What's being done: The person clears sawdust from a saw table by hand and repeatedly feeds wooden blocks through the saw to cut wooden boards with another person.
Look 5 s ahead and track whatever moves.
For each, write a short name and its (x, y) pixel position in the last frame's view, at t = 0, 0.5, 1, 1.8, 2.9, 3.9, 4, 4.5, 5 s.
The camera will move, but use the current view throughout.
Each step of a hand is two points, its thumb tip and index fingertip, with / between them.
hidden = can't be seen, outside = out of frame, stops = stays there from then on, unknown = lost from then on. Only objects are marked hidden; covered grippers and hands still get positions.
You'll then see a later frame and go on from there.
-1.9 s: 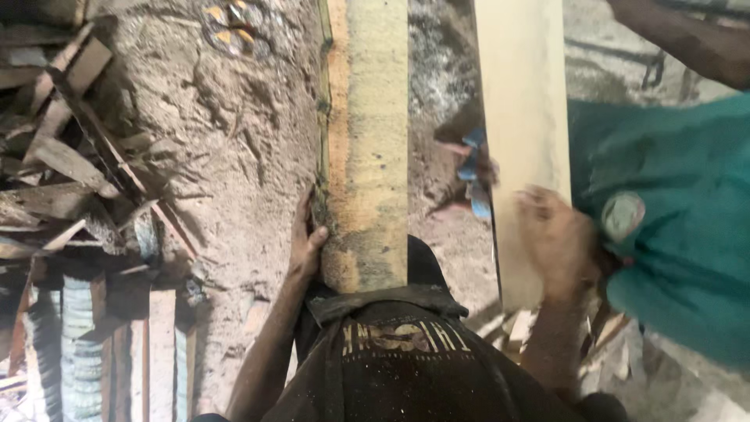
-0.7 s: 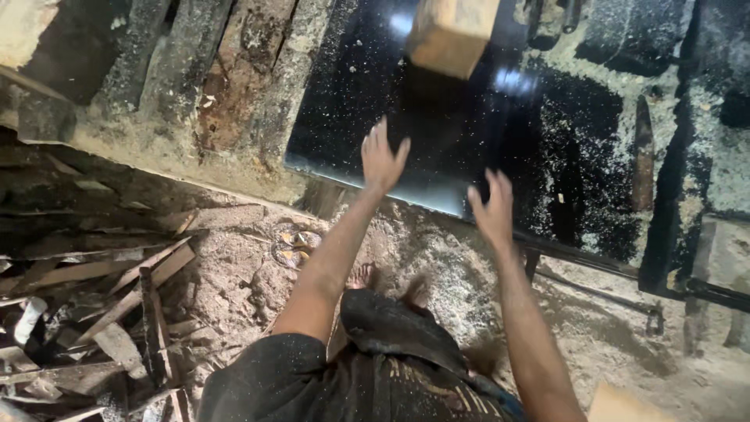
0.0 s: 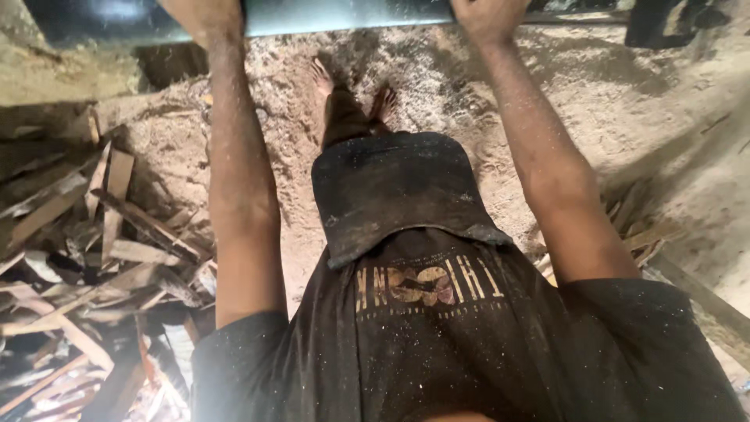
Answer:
bark-edged wooden block: hidden hidden hidden outside outside (331, 26) (336, 39) (325, 137) (381, 234)
pale sawn board: hidden hidden hidden hidden hidden hidden hidden (358, 134) (472, 195)

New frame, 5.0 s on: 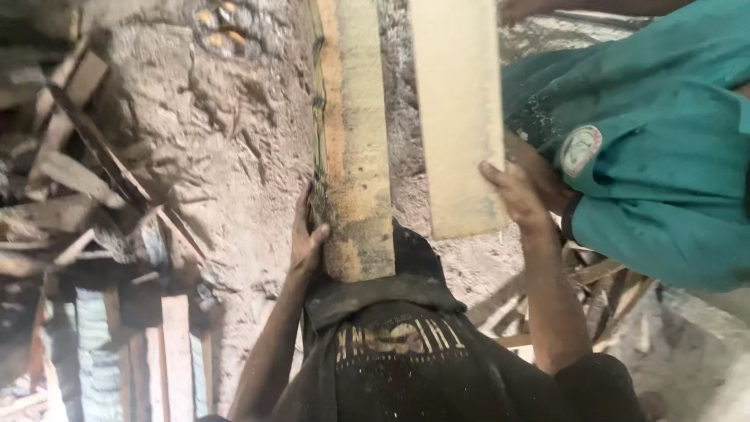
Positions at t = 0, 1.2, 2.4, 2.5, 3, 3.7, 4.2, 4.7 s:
bark-edged wooden block: (353, 141) outside hidden hidden hidden outside outside outside
pale sawn board: (459, 117) outside hidden hidden hidden hidden hidden hidden
left hand: (328, 230)/(307, 186) outside outside outside outside outside outside outside
right hand: (480, 171)/(471, 164) outside outside outside outside outside outside outside

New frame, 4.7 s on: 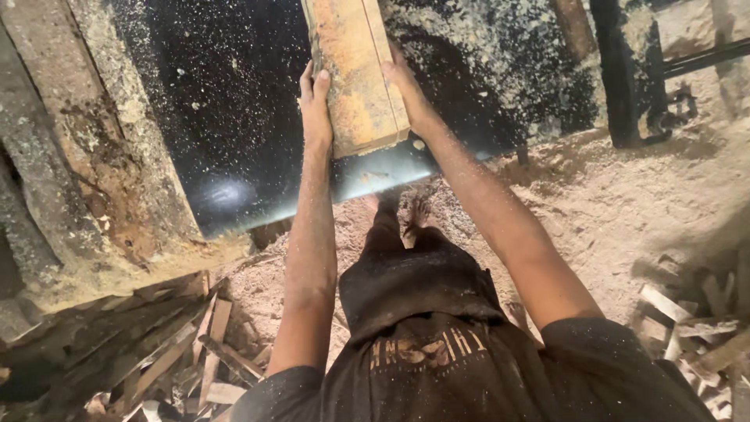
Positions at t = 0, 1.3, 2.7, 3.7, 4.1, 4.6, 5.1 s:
bark-edged wooden block: (356, 75) (353, 206) (412, 378) (418, 273) (357, 103) hidden hidden
pale sawn board: hidden hidden (451, 357) (718, 253) stops
left hand: (323, 73)/(314, 60) (330, 241)/(319, 207) outside/(377, 404) (418, 353)/(384, 310) (348, 121)/(294, 114) (356, 102)/(333, 81) (337, 107)/(328, 94)
right hand: (388, 67)/(379, 38) (384, 225)/(391, 188) (465, 404)/(461, 358) (447, 383)/(456, 302) (374, 146)/(383, 95) (450, 114)/(458, 91) (469, 86)/(494, 52)

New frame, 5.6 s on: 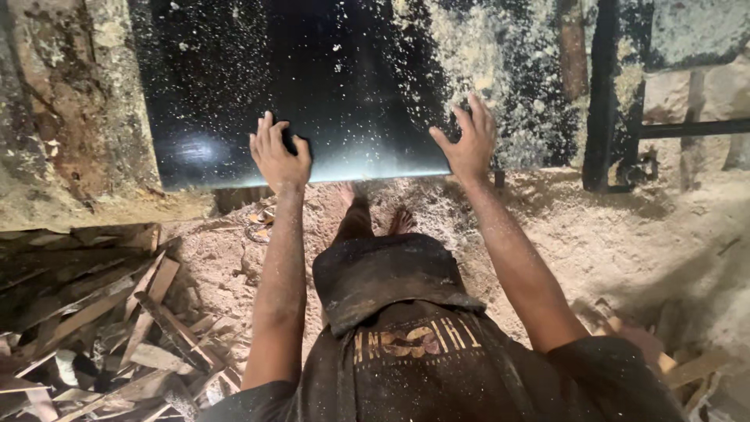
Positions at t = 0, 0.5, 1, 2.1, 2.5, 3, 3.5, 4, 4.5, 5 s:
bark-edged wooden block: hidden hidden hidden (400, 64) (395, 63) (391, 66) (388, 83) (382, 102) (388, 118) (372, 135)
left hand: (294, 136)/(284, 122) (340, 97)/(322, 77) (374, 25)/outside unknown
right hand: (429, 130)/(454, 104) (433, 113)/(454, 90) (452, 100)/(468, 84) (439, 55)/(436, 34) (397, 63)/(418, 37) (396, 80)/(415, 54) (391, 110)/(409, 82) (413, 131)/(387, 143) (413, 140)/(380, 134) (407, 163)/(369, 164)

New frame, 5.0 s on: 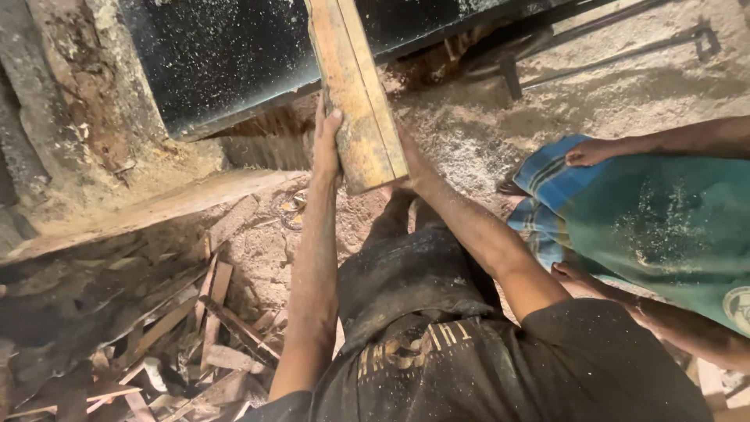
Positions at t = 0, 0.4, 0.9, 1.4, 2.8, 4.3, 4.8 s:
bark-edged wooden block: (355, 94) (357, 109) (365, 125) (370, 164) outside hidden hidden
left hand: (340, 114)/(322, 92) (339, 130)/(328, 109) (345, 135)/(336, 113) (354, 189)/(340, 161) (372, 48)/(340, 45) outside outside
right hand: (394, 117)/(358, 125) (399, 132)/(364, 135) (398, 147)/(373, 144) (383, 202)/(363, 193) (400, 120)/(398, 80) outside outside

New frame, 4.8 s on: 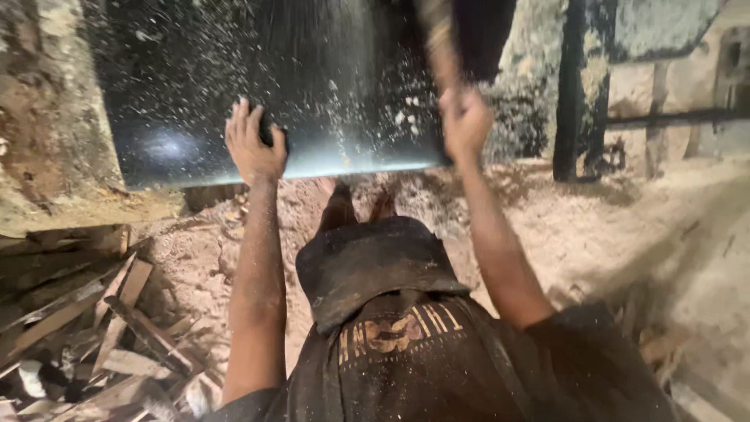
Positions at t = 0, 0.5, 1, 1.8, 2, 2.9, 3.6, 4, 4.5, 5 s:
bark-edged wooden block: hidden hidden hidden outside outside outside outside outside (317, 13) (312, 17)
flat brown scraping stick: (442, 53) (541, 15) outside stops
left hand: (272, 126)/(258, 107) (275, 119)/(258, 99) (338, 49)/(306, 9) (357, 5)/outside (351, 19)/outside outside outside outside outside outside
right hand: (452, 92)/(455, 100) (504, 84)/(527, 79) (414, 81)/(417, 79) (423, 78)/(427, 80) (428, 65)/(431, 73) outside outside (326, 11)/outside (323, 23)/outside (317, 28)/outside

